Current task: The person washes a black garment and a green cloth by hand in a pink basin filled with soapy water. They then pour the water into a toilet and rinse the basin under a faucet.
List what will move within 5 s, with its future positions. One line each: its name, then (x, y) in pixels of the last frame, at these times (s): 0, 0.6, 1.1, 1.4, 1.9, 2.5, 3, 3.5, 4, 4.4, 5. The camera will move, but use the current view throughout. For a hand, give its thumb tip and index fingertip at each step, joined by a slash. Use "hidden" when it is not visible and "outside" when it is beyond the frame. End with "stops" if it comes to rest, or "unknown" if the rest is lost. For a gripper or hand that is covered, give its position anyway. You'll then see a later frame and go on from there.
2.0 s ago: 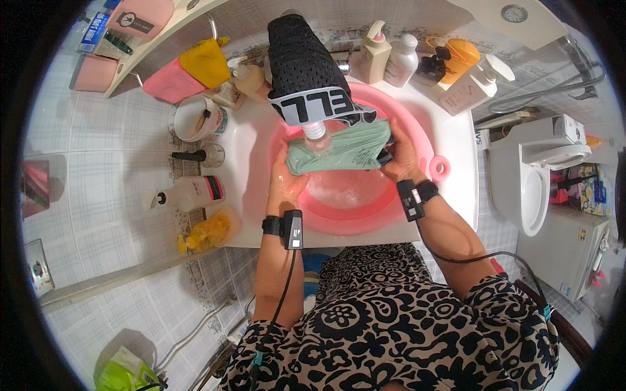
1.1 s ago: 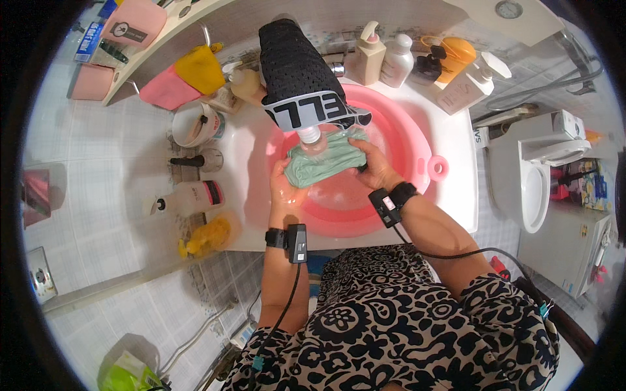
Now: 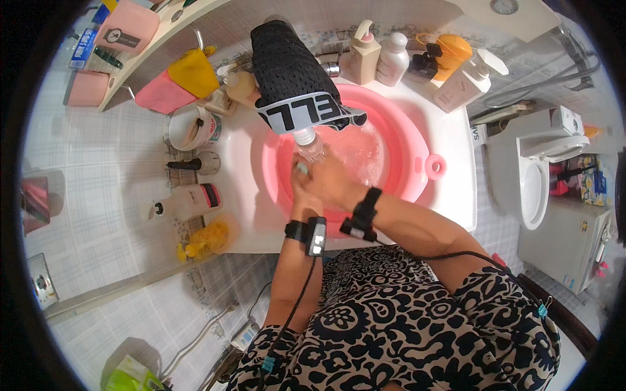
green cloth: (302, 169) (326, 176) (349, 173) (350, 169) (326, 162) (313, 171) (320, 166) (329, 160) (337, 169) (341, 172) (338, 164)
black garment with lettered waistband: (295, 80) (295, 80) (295, 80) (295, 80) (295, 80) (295, 80) (295, 80) (295, 80) (295, 80) (294, 81) (318, 208)
left hand: (300, 157)/(309, 146) (307, 151)/(320, 146) (279, 144)/(280, 134) (308, 151)/(323, 145) (299, 162)/(313, 155) (300, 154)/(315, 150) (292, 150)/(307, 143) (297, 150)/(312, 142) (323, 155)/(334, 143) (313, 150)/(326, 137) (306, 173)/(324, 165)
right hand: (299, 176)/(300, 163) (318, 146)/(322, 141) (361, 162)/(343, 151) (361, 145)/(339, 150) (335, 135)/(331, 130) (303, 156)/(305, 148) (296, 167)/(296, 158) (331, 122)/(321, 126) (361, 119)/(364, 83) (334, 100)/(301, 67) (369, 247)/(340, 251)

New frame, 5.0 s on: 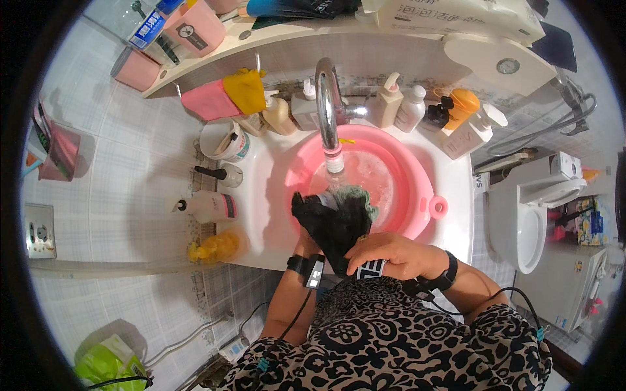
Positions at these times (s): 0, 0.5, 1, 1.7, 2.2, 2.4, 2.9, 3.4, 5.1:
green cloth: (352, 196) (309, 173) (326, 186) (347, 190) (346, 184) (345, 181) (343, 175) (353, 171) (329, 175)
black garment with lettered waistband: (336, 229) (331, 199) (328, 203) (309, 198) (325, 214) (326, 206) (334, 201) (339, 203) (321, 196)
left hand: (323, 200)/(340, 195) (291, 183)/(300, 172) (300, 182)/(317, 173) (298, 193)/(314, 186) (318, 190)/(332, 191) (321, 182)/(331, 181) (312, 175)/(323, 167) (310, 192)/(320, 188) (304, 180)/(295, 171)
right hand: (377, 266)/(352, 267) (382, 175)/(360, 181) (355, 174)/(346, 171) (318, 210)/(318, 195) (312, 186)/(316, 178) (322, 170)/(324, 163) (364, 172)/(346, 173) (372, 166)/(362, 160) (354, 181)/(353, 171)

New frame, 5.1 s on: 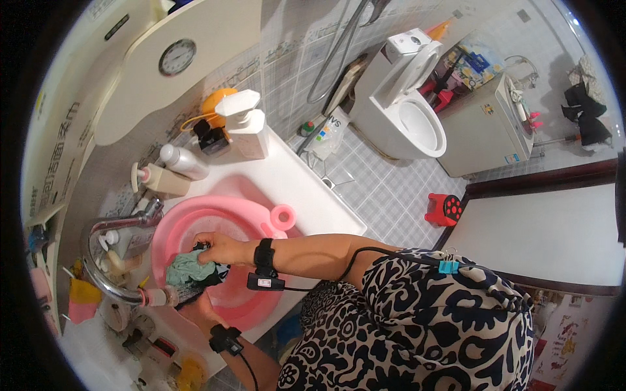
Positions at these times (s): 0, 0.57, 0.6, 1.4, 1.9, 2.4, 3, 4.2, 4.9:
green cloth: (189, 268) (196, 278) (195, 278) (200, 271) (202, 266) (202, 272) (211, 284) hidden (196, 249)
black garment with lettered waistband: (202, 282) (220, 283) (219, 283) (208, 259) (221, 269) (221, 280) (193, 265) (196, 285) (176, 238)
left hand: (181, 285)/(174, 279) (186, 293)/(194, 276) (186, 294)/(193, 276) (194, 287)/(198, 270) (192, 293)/(195, 278) (192, 280)/(195, 267) (188, 297)/(187, 285) (186, 293)/(188, 278) (183, 270)/(186, 255)
right hand: (201, 264)/(195, 255) (195, 259)/(188, 262) (194, 259)/(187, 260) (198, 299)/(193, 290) (215, 312)/(201, 309) (185, 265)/(182, 261) (200, 270)/(191, 262) (196, 298)/(188, 289) (156, 227)/(168, 189)

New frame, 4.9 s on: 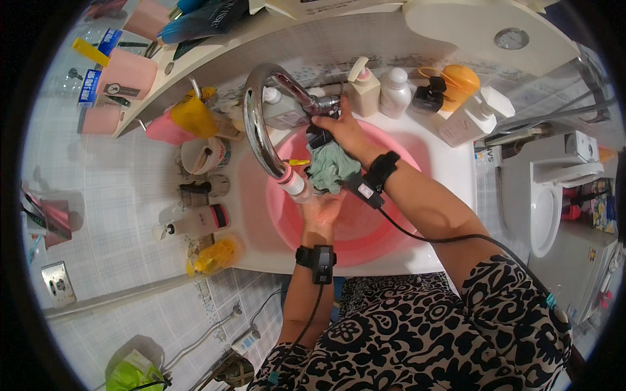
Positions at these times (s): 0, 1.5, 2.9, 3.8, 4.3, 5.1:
green cloth: (333, 166) hidden (326, 228) (302, 178) (337, 285) (281, 240)
black garment with lettered waistband: (322, 143) (300, 220) (281, 207) (315, 199) (323, 279) (267, 222)
left hand: (304, 174)/(318, 164) (308, 200)/(325, 193) (272, 190)/(298, 183) (261, 188)/(298, 165) (304, 286)/(328, 251) (258, 215)/(279, 203)
right hand: (314, 120)/(343, 97) (305, 246)/(302, 232) (276, 231)/(276, 212) (270, 157)/(267, 149) (323, 296)/(295, 235) (421, 179)/(425, 165)

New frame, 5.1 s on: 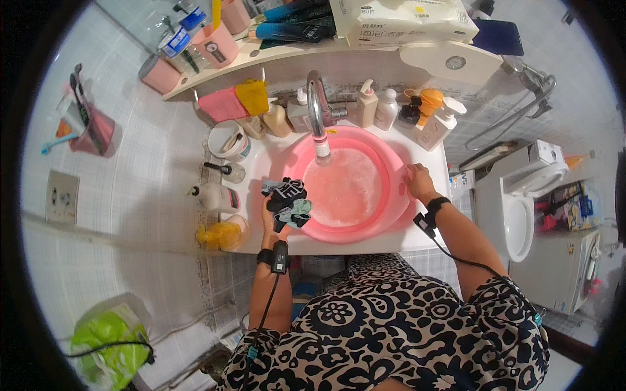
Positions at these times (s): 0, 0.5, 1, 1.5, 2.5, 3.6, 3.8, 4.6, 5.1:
green cloth: (294, 212) (287, 212) (289, 222) (368, 258) (519, 225) (511, 207) (512, 206) (519, 203) (519, 203)
black garment with lettered waistband: (285, 195) (281, 195) (283, 199) (369, 229) (523, 215) (511, 199) (512, 197) (520, 195) (520, 196)
pink plastic basin: (344, 185) (346, 186) (359, 194) (437, 233) (514, 246) (500, 229) stops
left hand: (278, 187)/(296, 181) (275, 188)/(289, 185) (281, 195)/(292, 184) (355, 236)/(370, 229) (523, 212)/(524, 217) (512, 194)/(511, 200) (513, 195)/(513, 200) (520, 190)/(520, 195) (520, 194)/(520, 195)
right hand: (404, 177)/(407, 167) (398, 174)/(405, 180) (419, 183)/(427, 192) (488, 240)/(486, 241) (517, 274)/(514, 277) (508, 251)/(503, 256) stops

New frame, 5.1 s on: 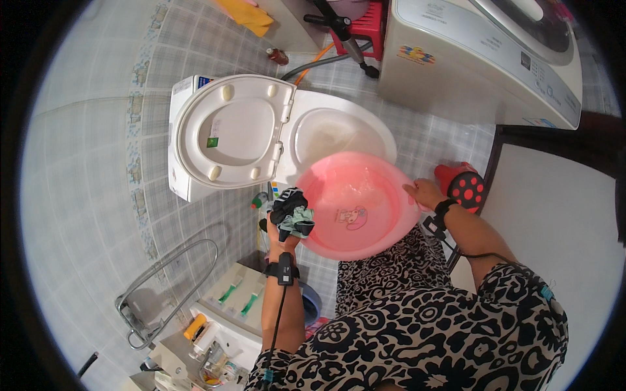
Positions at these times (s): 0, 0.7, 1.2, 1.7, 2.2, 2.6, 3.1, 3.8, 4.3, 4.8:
green cloth: (297, 222) (294, 256) (273, 263) (279, 263) (268, 263) (272, 250) (270, 257) (266, 244) (245, 294) (245, 348)
black garment with lettered waistband: (288, 205) (276, 240) (257, 244) (263, 242) (255, 243) (254, 226) (252, 237) (249, 222) (223, 284) (229, 345)
pink plastic basin: (355, 205) (330, 195) (331, 215) (337, 210) (336, 222) (338, 201) (332, 199) (339, 211) (359, 187) (359, 146)
left hand: (284, 201)/(287, 201) (262, 245)/(274, 234) (246, 247)/(259, 232) (249, 247)/(267, 230) (243, 247)/(257, 233) (237, 234)/(256, 217) (237, 242)/(250, 229) (235, 225)/(248, 213) (220, 298)/(221, 285) (228, 349)/(224, 340)
right hand: (404, 187)/(416, 194) (410, 187)/(409, 176) (399, 194)/(392, 172) (415, 201)/(408, 173) (408, 212)/(395, 185) (423, 197)/(412, 174) (418, 212)/(407, 184) (416, 203)/(408, 194) (415, 181)/(410, 176) (388, 132)/(401, 134)

